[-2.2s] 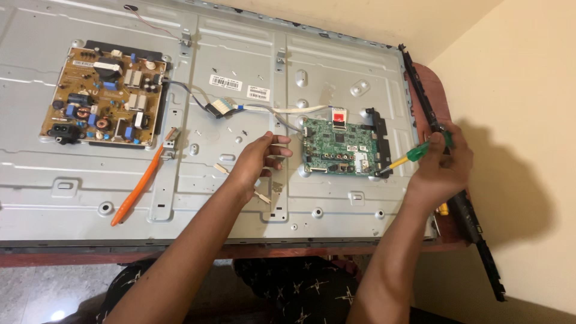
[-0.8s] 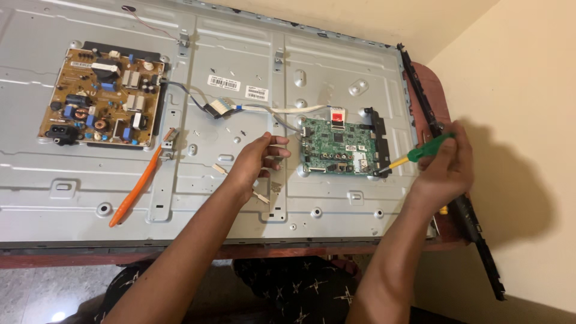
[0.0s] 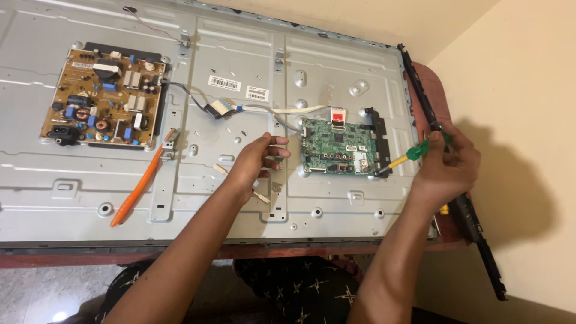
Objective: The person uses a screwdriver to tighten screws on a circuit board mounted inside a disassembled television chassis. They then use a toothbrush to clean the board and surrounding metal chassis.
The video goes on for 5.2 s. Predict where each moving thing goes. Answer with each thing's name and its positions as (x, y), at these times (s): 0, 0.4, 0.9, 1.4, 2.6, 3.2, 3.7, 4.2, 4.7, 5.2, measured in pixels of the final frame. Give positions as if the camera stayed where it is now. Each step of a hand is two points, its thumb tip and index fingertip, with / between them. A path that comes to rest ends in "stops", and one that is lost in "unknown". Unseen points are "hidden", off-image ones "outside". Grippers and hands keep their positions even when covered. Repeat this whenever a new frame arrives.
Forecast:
green and yellow screwdriver: (416, 153) (414, 149) (414, 149) (414, 148) (451, 165) (403, 158) (394, 157) (395, 155) (394, 153) (391, 147)
small metal screw: hidden hidden hidden hidden hidden (259, 135) (301, 118) stops
left hand: (266, 137)/(286, 145) (266, 136)/(286, 145) (265, 136)/(286, 145) (265, 137)/(285, 144) (249, 157)/(247, 150) (263, 140)/(257, 138) (300, 120)/(294, 116) (301, 118)/(290, 122) (302, 119)/(291, 122) (301, 119)/(294, 119)
right hand: (437, 133)/(448, 127) (435, 134)/(445, 121) (433, 131)/(446, 118) (434, 133)/(445, 119) (495, 155)/(507, 149) (440, 132)/(432, 122) (420, 125)/(412, 116) (422, 125)/(414, 115) (419, 124)/(412, 115) (416, 119)/(407, 116)

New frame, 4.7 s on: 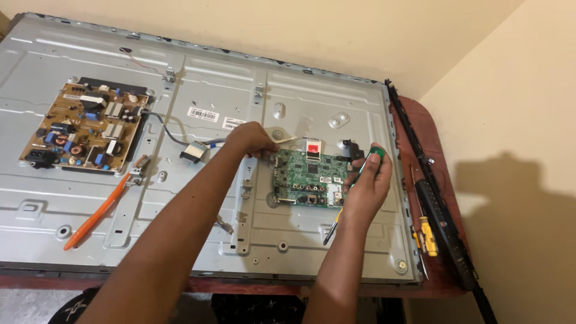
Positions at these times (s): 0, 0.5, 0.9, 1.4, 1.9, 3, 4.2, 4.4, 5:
green and yellow screwdriver: (355, 184) (349, 178) (350, 176) (337, 149) (318, 143) (301, 142) (287, 134) (284, 136) (274, 131)
small metal screw: (277, 148) (277, 148) (278, 147) (278, 145) (276, 144) (276, 145) (249, 150) (246, 151) (241, 145)
left hand: (277, 150)/(267, 153) (276, 150)/(270, 150) (277, 151)/(272, 147) (277, 148)/(273, 144) (274, 148)/(273, 143) (274, 148)/(273, 144) (282, 267)/(287, 254) (270, 256)/(275, 246) (253, 236)/(257, 234)
right hand: (375, 155)/(372, 146) (371, 150)/(366, 147) (370, 149)/(368, 146) (358, 145)/(365, 144) (319, 146)/(337, 134) (306, 140)/(320, 128) (292, 128)/(319, 107) (292, 125)/(322, 95) (296, 121)/(307, 99)

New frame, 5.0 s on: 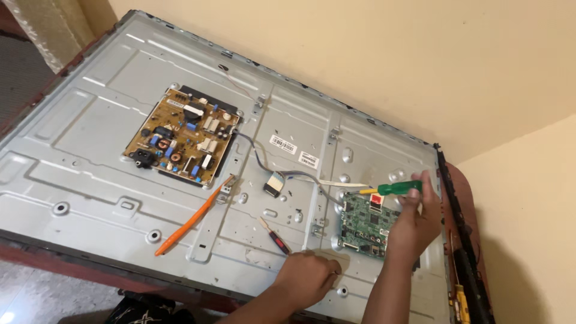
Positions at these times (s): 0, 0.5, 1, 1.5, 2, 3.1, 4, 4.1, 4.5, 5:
right hand: (412, 187)/(426, 170) (409, 190)/(416, 180) (411, 193)/(418, 182) (418, 197)/(423, 179) (412, 193)/(416, 179) (411, 196)/(420, 178) (408, 191)/(411, 181) (412, 194)/(414, 179) stops

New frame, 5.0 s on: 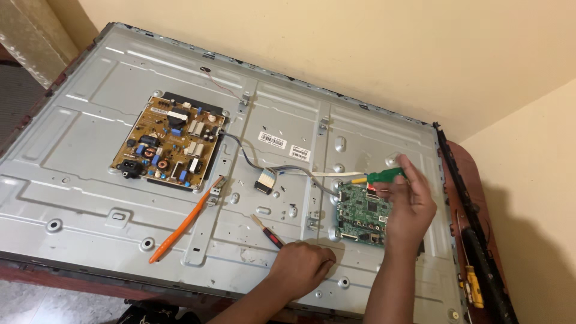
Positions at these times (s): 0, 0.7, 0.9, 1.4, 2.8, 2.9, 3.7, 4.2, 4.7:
green and yellow screwdriver: (373, 178) (372, 177) (372, 175) (378, 179) (380, 176) (381, 176) (377, 171) (400, 183) (310, 236)
left hand: (330, 264)/(328, 264) (331, 264)/(330, 264) (331, 264)/(331, 264) (333, 265)/(333, 262) (334, 262)/(334, 260) (333, 260)/(335, 257) (275, 213)/(281, 203) (276, 214)/(280, 201) (267, 211)/(275, 197)
right hand: (398, 176)/(402, 159) (398, 177)/(399, 157) (388, 171)/(391, 156) (395, 171)/(403, 156) (389, 169)/(401, 157) (394, 169)/(404, 155) (392, 164)/(401, 150) (379, 172)/(396, 157) (290, 216)/(285, 208)

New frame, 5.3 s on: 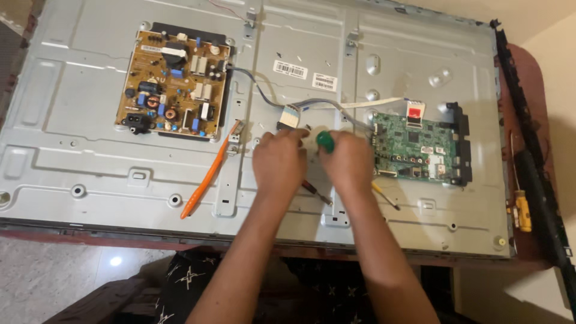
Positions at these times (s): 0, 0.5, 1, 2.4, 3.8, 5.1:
green and yellow screwdriver: (356, 169) (359, 172) (377, 165) (501, 141) (506, 143) (500, 140)
left hand: (300, 150)/(305, 134) (298, 153)/(303, 138) (299, 162)/(303, 146) (317, 158)/(321, 153) (323, 154)/(326, 145) (323, 154)/(325, 145)
right hand: (323, 147)/(324, 142) (325, 155)/(326, 151) (342, 141)/(348, 134) (467, 127)/(469, 123) (464, 125)/(468, 121) (466, 121)/(472, 124)

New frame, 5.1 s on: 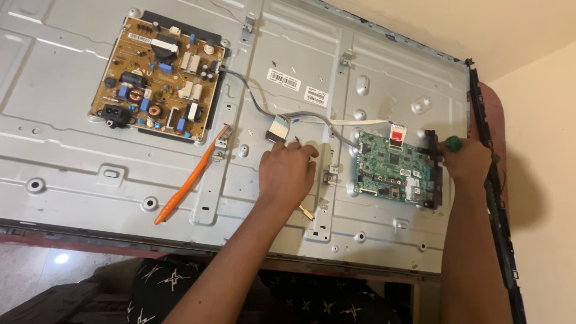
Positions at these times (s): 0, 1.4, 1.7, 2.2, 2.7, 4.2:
green and yellow screwdriver: (467, 164) (466, 167) (466, 171) (493, 160) (522, 131) (485, 130)
right hand: (440, 144)/(444, 147) (442, 145)/(443, 144) (438, 144)/(449, 147) (465, 147)/(481, 153) (534, 130)/(568, 118) (499, 116)/(504, 121)

